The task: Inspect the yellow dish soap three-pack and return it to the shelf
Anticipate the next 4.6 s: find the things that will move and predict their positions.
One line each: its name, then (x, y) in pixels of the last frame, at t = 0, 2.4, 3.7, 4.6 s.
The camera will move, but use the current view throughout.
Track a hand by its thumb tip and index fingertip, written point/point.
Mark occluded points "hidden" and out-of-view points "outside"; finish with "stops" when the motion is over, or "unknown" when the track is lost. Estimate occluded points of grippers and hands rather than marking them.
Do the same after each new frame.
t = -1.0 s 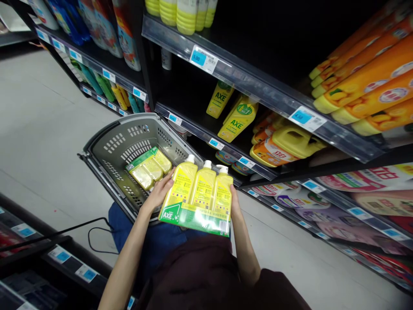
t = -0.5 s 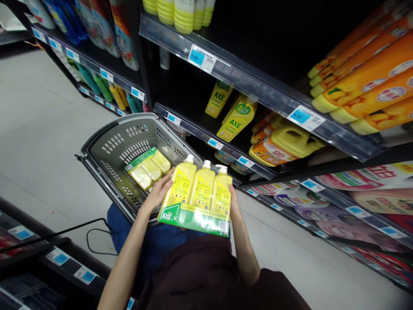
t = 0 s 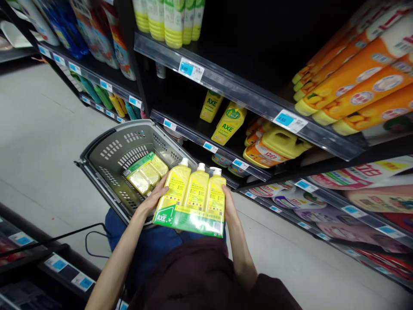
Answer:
yellow AXE dish soap three-pack: (193, 200) (204, 248) (188, 205) (181, 197)
left hand: (170, 187)/(170, 173) (175, 252)/(175, 229) (163, 198)/(163, 190) (154, 191)/(155, 183)
right hand: (222, 185)/(215, 183) (233, 232)/(228, 236) (212, 197)/(209, 197) (208, 186)/(206, 193)

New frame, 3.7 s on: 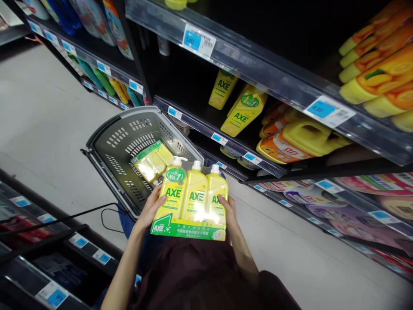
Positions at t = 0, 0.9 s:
yellow AXE dish soap three-pack: (192, 202) (185, 194)
left hand: (166, 195)/(167, 185) (158, 187)/(159, 178)
right hand: (219, 196)/(215, 193) (214, 183)/(212, 189)

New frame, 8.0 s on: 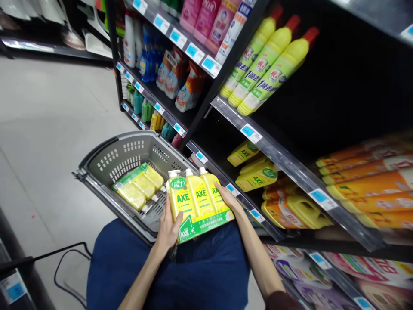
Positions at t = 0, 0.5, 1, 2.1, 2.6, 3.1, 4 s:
yellow AXE dish soap three-pack: (199, 204) (200, 203) (203, 203) (221, 144) (218, 143) (217, 137) (221, 135)
gray plastic shopping basket: (132, 181) (132, 181) (132, 181) (132, 181) (132, 181) (132, 181) (148, 186)
left hand: (180, 212)/(167, 195) (182, 210)/(168, 194) (194, 199)/(179, 186) (219, 133)/(219, 121) (215, 135)/(217, 121) (212, 184)/(214, 170) (175, 232)/(191, 212)
right hand: (215, 184)/(210, 188) (212, 192)/(209, 190) (214, 192)/(212, 189) unknown

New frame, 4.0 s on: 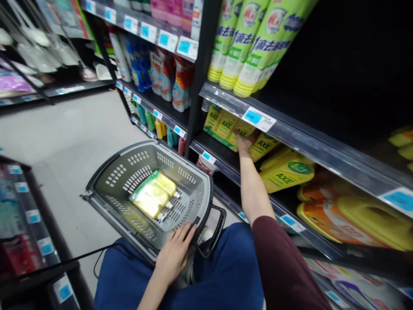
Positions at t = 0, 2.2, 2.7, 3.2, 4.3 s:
yellow AXE dish soap three-pack: (154, 195) (163, 206) (161, 206) (159, 206) (153, 210)
gray plastic shopping basket: (152, 198) (173, 210) (175, 208) (171, 204) (163, 205)
left hand: (181, 248)/(197, 225) (210, 267)/(198, 255) (210, 269)/(198, 251) (206, 262)/(194, 249) (140, 204)/(143, 188)
right hand: (235, 130)/(249, 127) (173, 201)/(180, 197) unknown

